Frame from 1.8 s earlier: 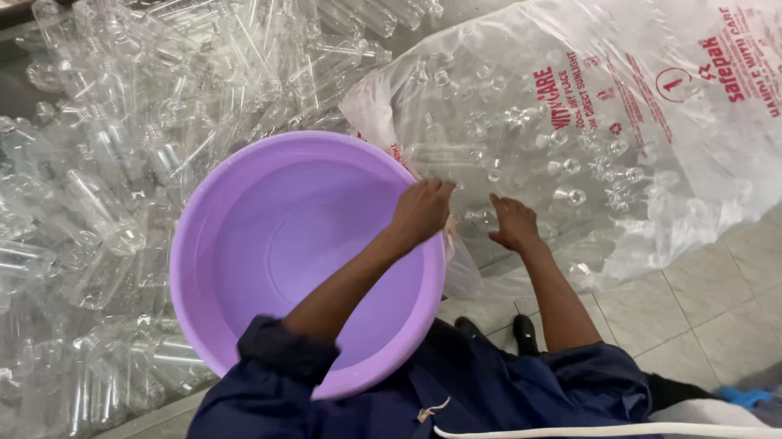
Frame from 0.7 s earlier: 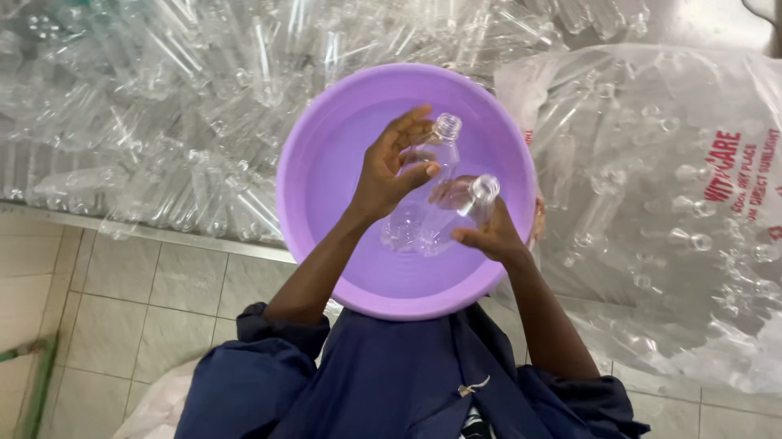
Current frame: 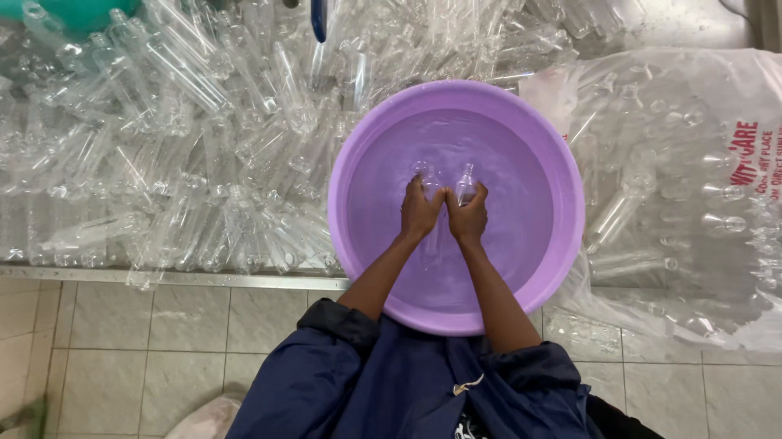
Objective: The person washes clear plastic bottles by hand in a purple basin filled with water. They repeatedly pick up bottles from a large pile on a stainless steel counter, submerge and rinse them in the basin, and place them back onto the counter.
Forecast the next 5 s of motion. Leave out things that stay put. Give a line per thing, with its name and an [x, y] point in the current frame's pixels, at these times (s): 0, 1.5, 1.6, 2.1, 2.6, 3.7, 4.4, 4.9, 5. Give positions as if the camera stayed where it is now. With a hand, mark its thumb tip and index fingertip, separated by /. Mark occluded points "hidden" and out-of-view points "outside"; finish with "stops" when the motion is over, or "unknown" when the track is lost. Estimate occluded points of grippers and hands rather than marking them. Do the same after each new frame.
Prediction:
clear plastic bottle: [426, 207] [428, 217] [424, 221] [420, 232] [409, 216] [428, 209] [397, 229] stops
clear plastic bottle: [464, 201] [469, 214] [470, 218] [474, 232] [491, 224] [506, 210] [454, 226] [468, 226] [468, 225]
left hand: [445, 189]/[423, 174] [446, 198]/[439, 155] [447, 199]/[443, 163] [434, 182]/[434, 163] [407, 173]/[419, 174] [446, 159]/[449, 172] [432, 185]/[441, 195] [428, 176]/[444, 188] [429, 176]/[443, 188]
right hand: [444, 188]/[473, 184] [453, 198]/[484, 154] [452, 200]/[474, 157] [473, 189]/[488, 171] [535, 178]/[527, 195] [507, 172]/[507, 174] [463, 191]/[456, 197] stops

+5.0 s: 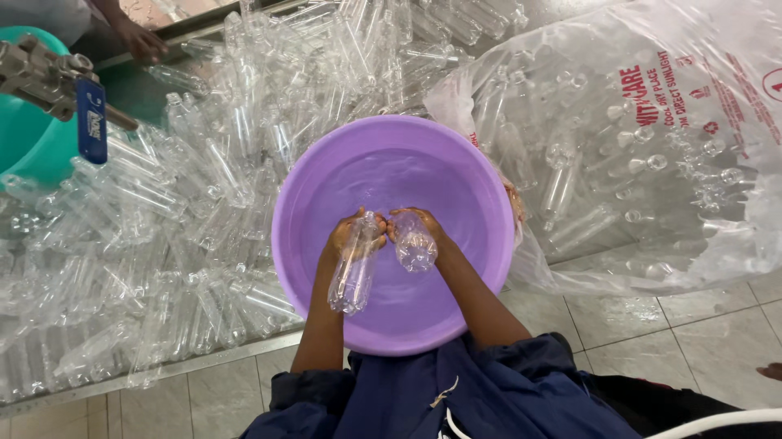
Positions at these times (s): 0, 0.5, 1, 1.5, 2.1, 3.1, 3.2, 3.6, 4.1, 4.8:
clear plastic bottle: [356, 265] [374, 258] [381, 238] [370, 259] [367, 251] [380, 269] [394, 260] [314, 296] [160, 218] hidden
clear plastic bottle: [413, 241] [396, 255] [401, 245] [406, 195] [405, 193] [430, 208] [415, 205] [365, 250] [188, 193] hidden
left hand: [365, 208]/[381, 215] [390, 212]/[383, 220] [384, 189]/[379, 198] [362, 200]/[375, 214] [359, 199]/[373, 207] [355, 206]/[374, 214] [359, 209]/[377, 212] [250, 236]/[288, 225] [169, 207]/[179, 210] [394, 216]/[396, 210]
right hand: [399, 209]/[389, 216] [396, 207]/[400, 213] [391, 194]/[402, 186] [398, 194]/[391, 195] [391, 210]/[382, 202] [425, 192]/[413, 197] [415, 192]/[405, 187] [384, 195]/[380, 183] [184, 233]/[172, 199] [559, 204]/[569, 198]

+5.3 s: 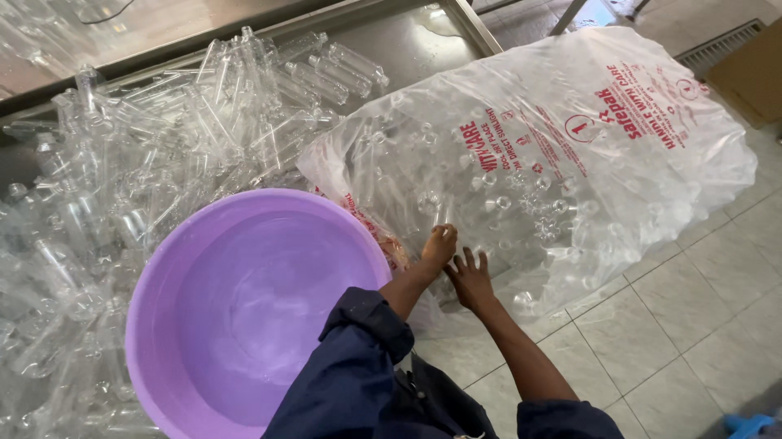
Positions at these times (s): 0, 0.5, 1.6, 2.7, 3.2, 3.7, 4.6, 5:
clear plastic bottle: [441, 217] [440, 210] [216, 306] [187, 321] stops
clear plastic bottle: hidden [458, 250] [261, 325] [206, 304] stops
clear plastic bottle: hidden hidden [421, 206] [321, 261] [248, 378] stops
clear plastic bottle: hidden hidden [446, 275] [388, 277] [242, 281] stops
clear plastic bottle: hidden hidden hidden hidden hidden [388, 202] [252, 335] [252, 304]
clear plastic bottle: hidden hidden hidden hidden hidden [434, 185] [285, 316] [286, 319]
left hand: [446, 245]/[448, 238] [434, 251]/[457, 221] [239, 300]/[195, 293] [317, 316]/[293, 283] [360, 282]/[348, 260] [415, 211]/[375, 200] [280, 331]/[239, 330] [272, 304]/[239, 305]
right hand: [462, 286]/[446, 267] [457, 272]/[464, 244] [238, 317]/[273, 274] [378, 270]/[384, 248] [417, 224]/[428, 210] [437, 206]/[451, 190] [255, 320]/[269, 277] [252, 313]/[274, 274]

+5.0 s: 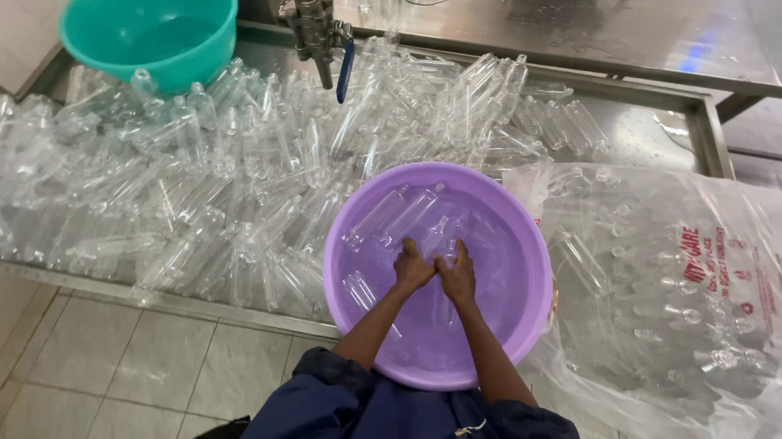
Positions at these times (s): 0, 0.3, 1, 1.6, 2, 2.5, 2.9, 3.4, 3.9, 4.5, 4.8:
clear plastic bottle: [425, 250] [416, 260] [423, 284] [416, 282] [418, 283] [418, 279] [419, 279] [423, 262] [440, 269] [430, 285] [430, 288]
clear plastic bottle: [447, 278] [442, 281] [442, 285] [440, 289] [443, 287] [442, 284] [444, 282] [449, 266] [469, 286] [459, 287] [462, 290]
left hand: [442, 260]/[414, 245] [433, 266]/[411, 241] [427, 276]/[414, 260] [423, 281]/[411, 265] [430, 285]/[415, 266] [427, 285]/[409, 262] [432, 284]/[412, 259] [435, 265]/[418, 245] [454, 285]/[454, 242] [440, 260]/[443, 270] [437, 254]/[445, 268]
right hand: [432, 255]/[457, 240] [433, 262]/[458, 243] [438, 258]/[451, 249] [436, 259]/[452, 249] [438, 258]/[453, 249] [437, 260]/[451, 250] [435, 260]/[451, 250] [439, 255]/[466, 233] [458, 269]/[474, 249] [476, 260]/[454, 272] [478, 267]/[459, 275]

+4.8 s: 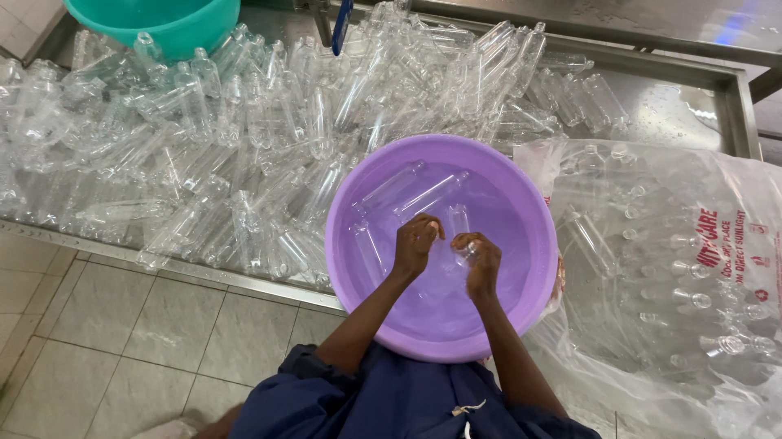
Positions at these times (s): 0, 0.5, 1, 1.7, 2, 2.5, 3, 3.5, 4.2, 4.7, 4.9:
clear plastic bottle: [428, 259] [416, 267] [413, 286] [408, 253] [408, 259] [408, 244] [419, 246] [419, 296] [426, 299] [444, 331] [451, 293]
clear plastic bottle: [459, 262] [458, 273] [442, 291] [520, 271] [477, 279] [500, 262] [478, 247] [458, 277] [454, 295] [463, 313] [478, 317]
left hand: [435, 224]/[444, 240] [426, 254]/[429, 257] [419, 266]/[425, 272] [397, 234]/[414, 247] [411, 218]/[420, 239] [406, 196]/[412, 216] [420, 201]/[432, 220] [423, 220]/[421, 245] [420, 244]/[432, 268] [415, 274]/[425, 289] [417, 264]/[435, 268]
right hand: [477, 239]/[458, 247] [462, 259]/[452, 260] [439, 284]/[427, 275] [554, 269]/[551, 268] [506, 247]/[482, 262] [523, 233]/[508, 251] [498, 218]/[487, 233] [482, 242]/[471, 253] [475, 252]/[458, 264] [452, 289]/[470, 275] [472, 275]/[461, 270]

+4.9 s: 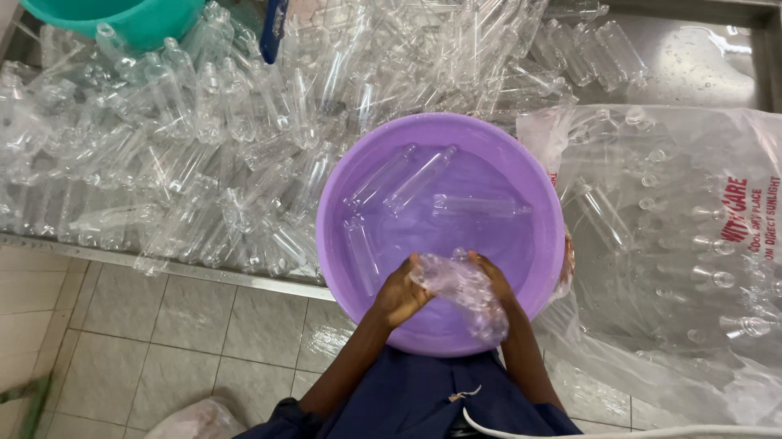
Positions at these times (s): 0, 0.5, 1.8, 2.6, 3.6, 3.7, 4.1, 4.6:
clear plastic bottle: [481, 207] [481, 207] [481, 207] [481, 207] [481, 207] [481, 207] [481, 207] [481, 186]
clear plastic bottle: [450, 283] [396, 256] [424, 241] [408, 219] [387, 226] [335, 222] [236, 145] hidden
clear plastic bottle: [480, 302] [494, 274] [443, 248] [493, 236] [441, 221] [397, 217] [294, 156] hidden
left hand: [413, 254]/[432, 258] [396, 218]/[428, 239] [424, 225]/[409, 217] [419, 206]/[433, 213] [371, 194]/[397, 199] [318, 185]/[339, 190] [209, 131]/[218, 144] [417, 196]/[413, 170]
right hand: [472, 260]/[462, 254] [486, 235]/[460, 244] [451, 232]/[466, 224] [479, 201]/[452, 225] [449, 181]/[430, 197] [415, 180]/[409, 194] [307, 122]/[329, 123] [476, 219]/[509, 183]

